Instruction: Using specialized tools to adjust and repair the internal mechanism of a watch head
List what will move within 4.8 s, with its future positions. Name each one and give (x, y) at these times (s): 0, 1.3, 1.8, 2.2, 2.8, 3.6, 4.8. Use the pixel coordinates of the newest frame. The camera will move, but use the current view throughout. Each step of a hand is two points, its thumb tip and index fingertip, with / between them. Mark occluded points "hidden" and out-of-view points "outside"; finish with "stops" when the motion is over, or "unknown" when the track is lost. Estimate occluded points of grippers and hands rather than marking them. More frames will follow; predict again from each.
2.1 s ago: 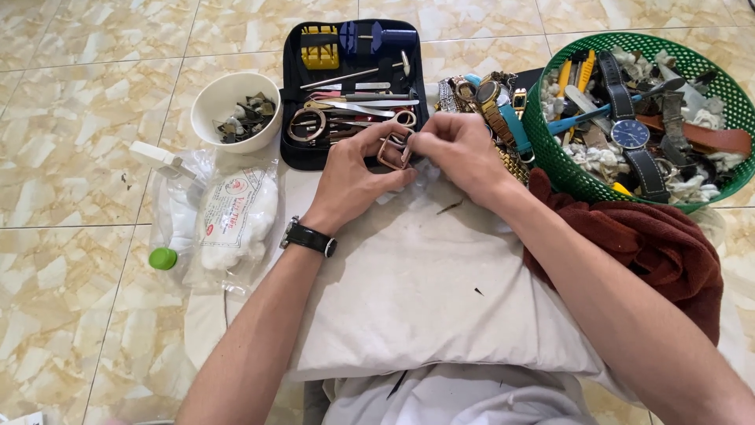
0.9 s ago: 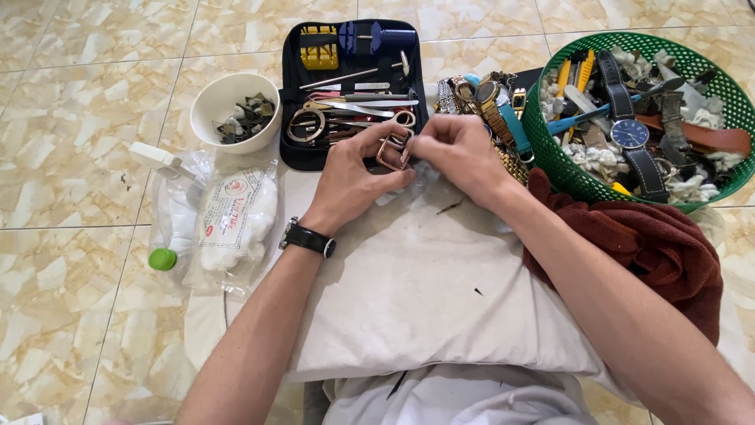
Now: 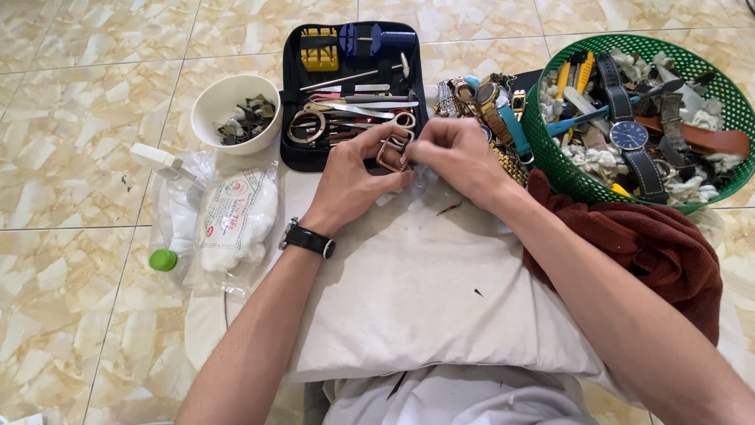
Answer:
left hand: (413, 183)/(409, 140) (411, 181)/(407, 137) (411, 184)/(410, 140) (414, 175)/(410, 123) (409, 165)/(406, 120) (415, 173)/(407, 131) (417, 177)/(401, 114)
right hand: (410, 149)/(413, 160) (413, 157)/(413, 165) (409, 154)/(416, 165) (419, 134)/(420, 140) (416, 142)/(417, 134) (418, 138)/(419, 123) (422, 134)/(420, 128)

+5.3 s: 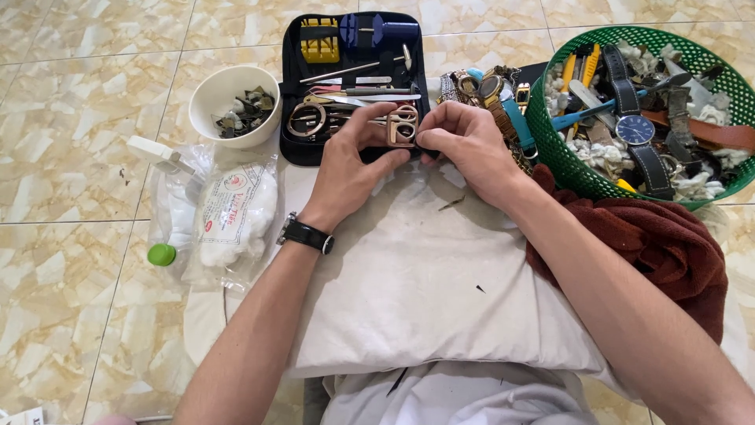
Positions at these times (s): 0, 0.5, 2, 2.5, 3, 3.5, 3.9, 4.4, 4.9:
rose-gold rectangular watch case: (402, 130) (403, 145) (402, 158) stops
left hand: (409, 158)/(397, 106) (419, 177)/(413, 129) (414, 176)/(405, 144) (414, 177)/(405, 145) (413, 177)/(404, 146) (412, 173)/(404, 145) (408, 177)/(403, 138) stops
right hand: (417, 138)/(418, 129) (422, 134)/(420, 125) (411, 152)/(416, 140) (413, 155)/(425, 155) (413, 161)/(428, 163) (410, 159)/(425, 162) (417, 149)/(413, 142) (413, 142)/(407, 134) (413, 143)/(406, 138)

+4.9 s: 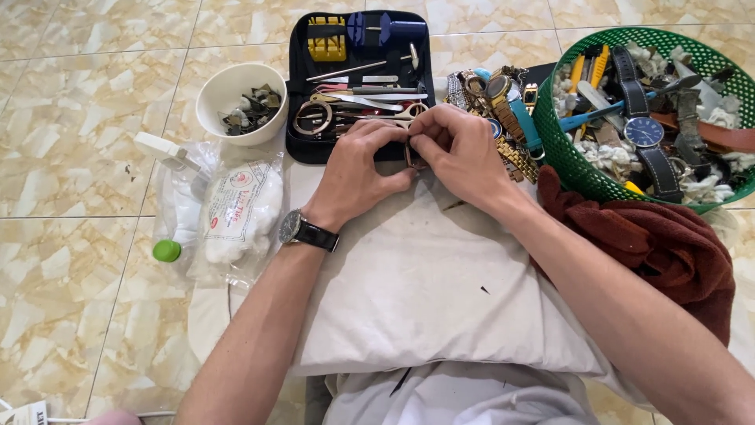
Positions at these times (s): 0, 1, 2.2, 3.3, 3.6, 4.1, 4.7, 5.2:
rose-gold rectangular watch case: (410, 153) (409, 154) (409, 157) (414, 151) (414, 147) (410, 146) (418, 136) (413, 133)
left hand: (417, 170)/(411, 136) (418, 170)/(408, 139) (417, 173)/(410, 144) (416, 170)/(413, 133) (413, 165)/(414, 136) (393, 139)/(414, 126) (412, 148)/(414, 142) (409, 151)/(409, 147)
right hand: (418, 140)/(412, 136) (413, 141)/(405, 140) (417, 151)/(409, 154) (432, 134)/(425, 125) (430, 144)/(425, 130) (422, 144)/(427, 127) (428, 141)/(423, 121) (428, 137)/(422, 115)

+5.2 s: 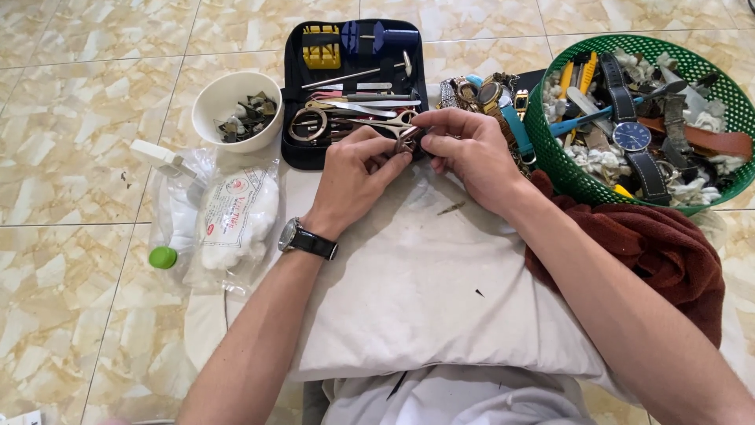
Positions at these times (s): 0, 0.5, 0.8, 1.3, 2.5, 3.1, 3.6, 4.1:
rose-gold rectangular watch case: (408, 138) (405, 150) (406, 152) (407, 155) (406, 147) (380, 140) (389, 147) (398, 149)
small dark polishing wad: (422, 136) hidden hidden hidden (417, 129) (410, 140) stops
left hand: (405, 156)/(404, 152) (408, 164)/(407, 160) (408, 165)/(408, 162) (409, 171)/(409, 167) (408, 166)/(412, 163) (397, 146)/(391, 121) (405, 167)/(393, 127) (409, 169)/(404, 131)
right hand: (423, 143)/(417, 120) (418, 141)/(412, 128) (419, 142)/(411, 127) (413, 140)/(411, 126) (419, 130)/(421, 117) (413, 147)/(408, 130) (415, 148)/(410, 135) (419, 143)/(414, 136)

